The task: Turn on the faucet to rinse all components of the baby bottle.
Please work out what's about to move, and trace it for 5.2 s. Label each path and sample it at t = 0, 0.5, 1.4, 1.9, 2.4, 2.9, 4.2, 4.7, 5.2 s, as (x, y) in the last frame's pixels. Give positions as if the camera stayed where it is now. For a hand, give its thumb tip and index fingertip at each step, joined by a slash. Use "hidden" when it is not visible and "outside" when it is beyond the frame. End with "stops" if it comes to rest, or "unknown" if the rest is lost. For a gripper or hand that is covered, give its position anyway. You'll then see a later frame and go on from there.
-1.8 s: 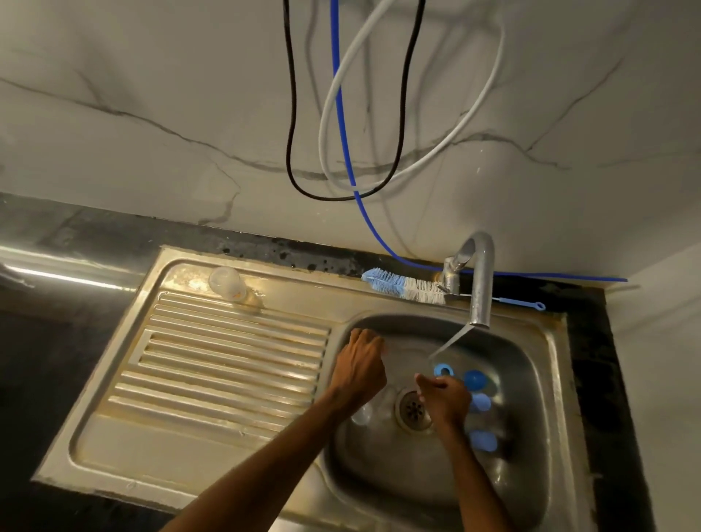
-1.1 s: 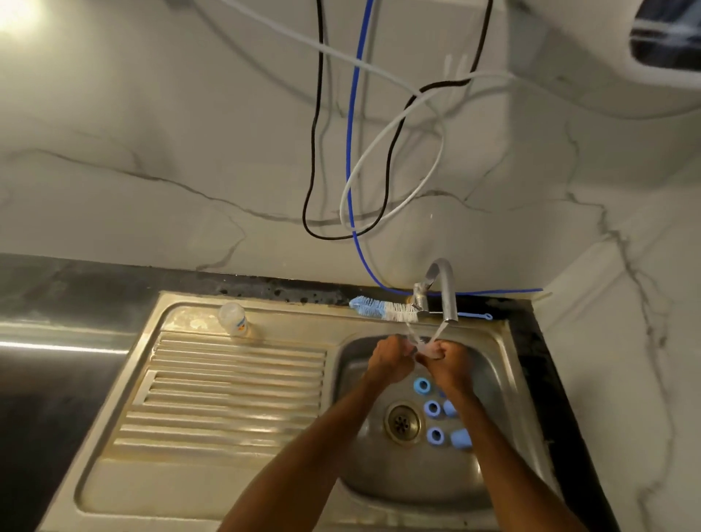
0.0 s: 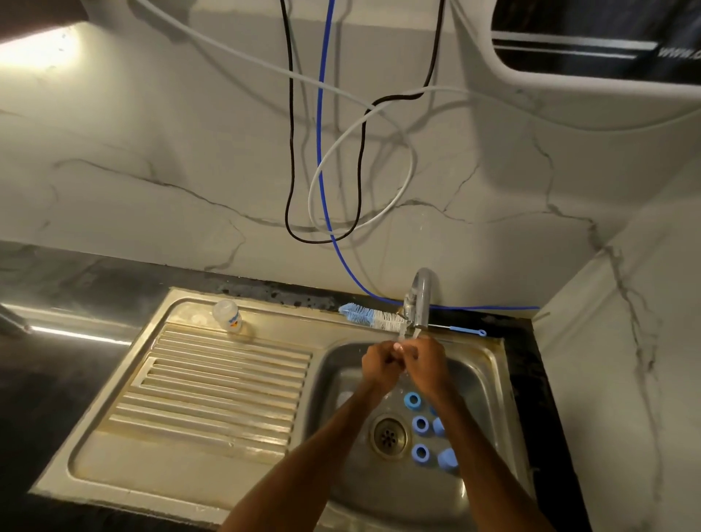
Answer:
clear silicone bottle nipple: (399, 347) (407, 352) (416, 355) (409, 349) (400, 343) (318, 328) hidden (262, 327) (262, 327)
left hand: (403, 360)/(406, 360) (409, 346)/(412, 347) (400, 350)/(400, 343) (403, 330)/(406, 319) (402, 327)/(404, 339) (333, 329)/(330, 322) (271, 331)/(269, 317) (351, 371)/(362, 348) (364, 388)/(375, 372)
right hand: (398, 348)/(399, 350) (408, 348)/(404, 349) (408, 360)/(410, 351) (402, 351)/(405, 349) (398, 343)/(392, 356) (369, 328)/(350, 351) (347, 352)/(341, 362) (411, 404)/(412, 397) (406, 412)/(406, 402)

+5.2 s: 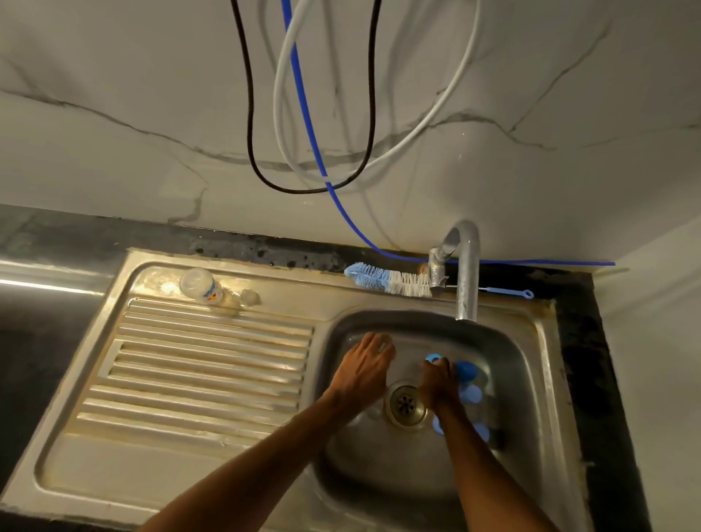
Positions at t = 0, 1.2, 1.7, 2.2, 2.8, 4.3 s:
bright blue screw ring: (435, 360) (440, 334) (434, 339) (441, 337) (450, 333) (435, 329)
left hand: (379, 370)/(392, 350) (436, 306)/(454, 280) (421, 320)/(425, 296) (436, 327)/(445, 338) (444, 335)/(447, 319) (444, 335)/(445, 329)
right hand: (426, 382)/(426, 368) (440, 332)/(444, 329) (436, 337)/(438, 331) (441, 340)/(440, 341) (454, 344)/(437, 337) (443, 319)/(435, 335)

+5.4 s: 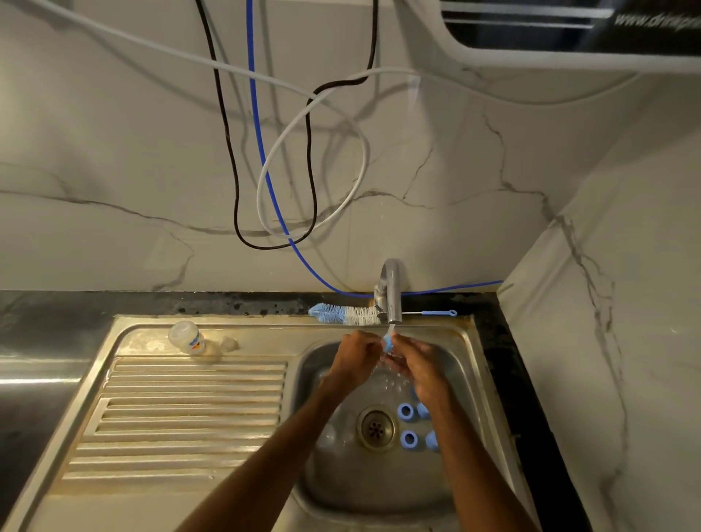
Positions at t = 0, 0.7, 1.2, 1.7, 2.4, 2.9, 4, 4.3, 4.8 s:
bright blue screw ring: (389, 344) (390, 342) (386, 343) (380, 347) (380, 341) (386, 343) (271, 349) (258, 342) (255, 341)
left hand: (384, 344)/(383, 352) (381, 344)/(366, 311) (379, 331)/(374, 313) (376, 323)/(374, 314) (370, 326)/(377, 313) (377, 324)/(380, 305) (245, 380)/(251, 363) (236, 382)/(248, 368) (240, 381)/(247, 358)
right hand: (392, 338)/(390, 339) (383, 354)/(391, 330) (379, 349)/(388, 331) (376, 323)/(377, 346) (383, 338)/(381, 332) (385, 342)/(388, 334) (262, 358)/(273, 342) (252, 350)/(264, 330) (262, 358)/(275, 331)

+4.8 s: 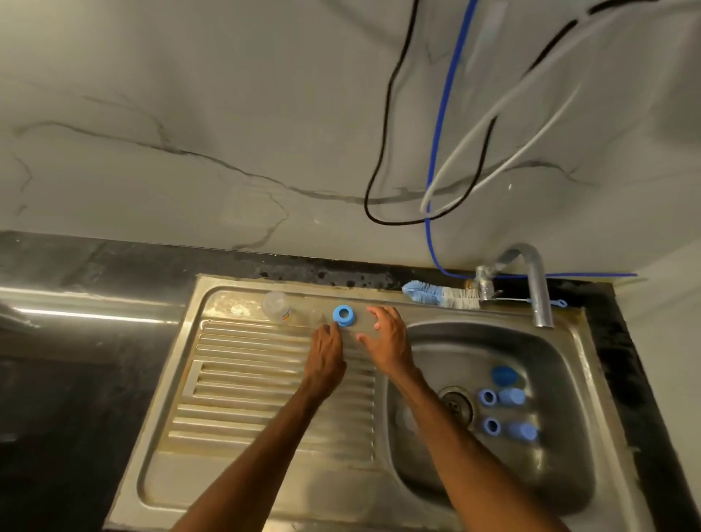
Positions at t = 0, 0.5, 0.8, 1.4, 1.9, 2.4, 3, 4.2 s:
deep blue bottle cap: (504, 376) (508, 377) (510, 377) (499, 358) (508, 354) (507, 349) (508, 342) (499, 329)
chrome faucet handle: (484, 290) (484, 290) (484, 290) (492, 291) (498, 292) (499, 292) (504, 295) (504, 295)
left hand: (331, 357)/(339, 334) (441, 372)/(447, 337) (478, 366)/(486, 344) (481, 342)/(490, 307) (478, 339)/(488, 317) (478, 313)/(500, 287) (503, 356)/(498, 328) (502, 343)/(501, 324)
right hand: (356, 336)/(369, 308) (498, 375)/(503, 362) (507, 384)/(511, 379) (496, 363)/(507, 344) (497, 367)/(514, 340) (496, 363)/(507, 333) (502, 359)/(511, 339) (503, 333)/(495, 329)

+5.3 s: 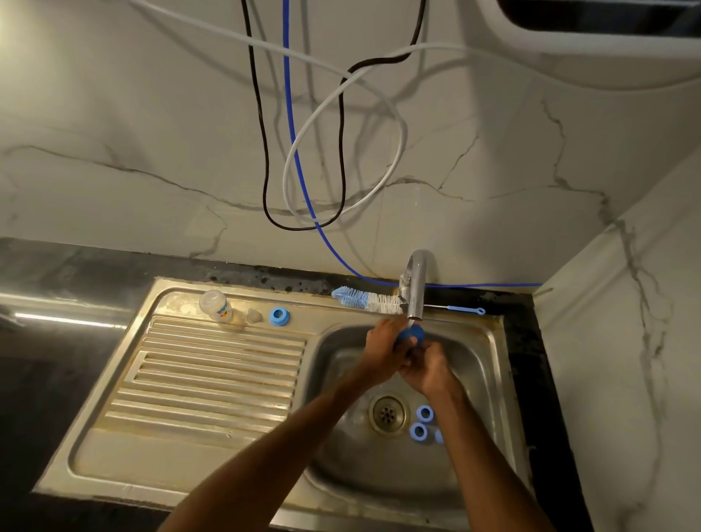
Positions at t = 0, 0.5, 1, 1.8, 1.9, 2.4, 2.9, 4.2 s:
deep blue bottle cap: (411, 335) (408, 337) (405, 332) (413, 331) (414, 330) (414, 333) (399, 354) (300, 318)
left hand: (410, 337)/(412, 324) (400, 339)/(405, 325) (391, 336)/(394, 329) (389, 330)/(389, 333) (384, 326)/(384, 323) (401, 308)/(400, 306) (387, 330)/(392, 326) (281, 352)/(287, 344)
right hand: (417, 345)/(403, 339) (416, 334)/(406, 336) (406, 331)/(408, 325) (397, 337)/(414, 318) (397, 338)/(413, 319) (399, 344)/(417, 320) (399, 351)/(399, 345) (293, 331)/(301, 310)

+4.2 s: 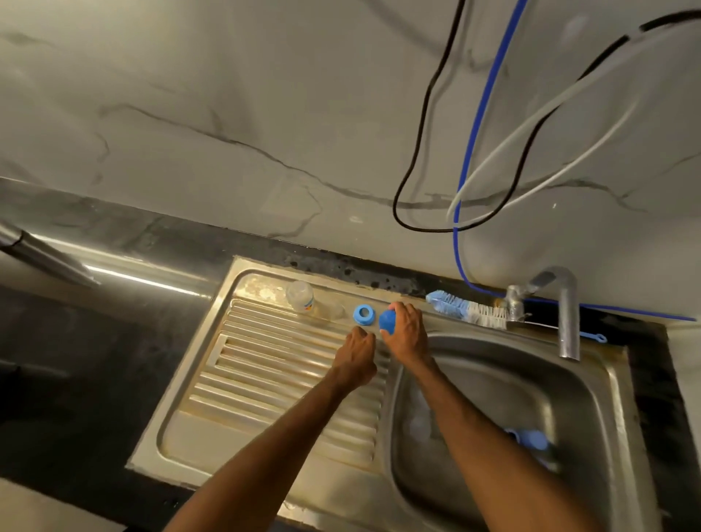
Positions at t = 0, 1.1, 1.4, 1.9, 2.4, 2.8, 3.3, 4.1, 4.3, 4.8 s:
clear plastic baby bottle: hidden (426, 390) (451, 378) (515, 404) (546, 395) (540, 384) (538, 375) (552, 375) (542, 380) (536, 378)
left hand: (367, 356)/(373, 347) (424, 387)/(415, 377) (414, 374)/(417, 368) (497, 375)/(492, 380) (494, 340)/(495, 329) (521, 329)/(529, 307) (493, 329)/(512, 314) (500, 333)/(515, 313) (496, 332)/(515, 312) (498, 348)/(519, 313)
right hand: (381, 334)/(390, 311) (414, 397)/(424, 380) (459, 375)/(459, 375) (519, 410)/(506, 405) (521, 384)/(524, 387) (507, 391)/(521, 369) (508, 381)/(522, 354) (512, 372)/(531, 351) (508, 382)/(522, 357) (504, 380)/(519, 359)

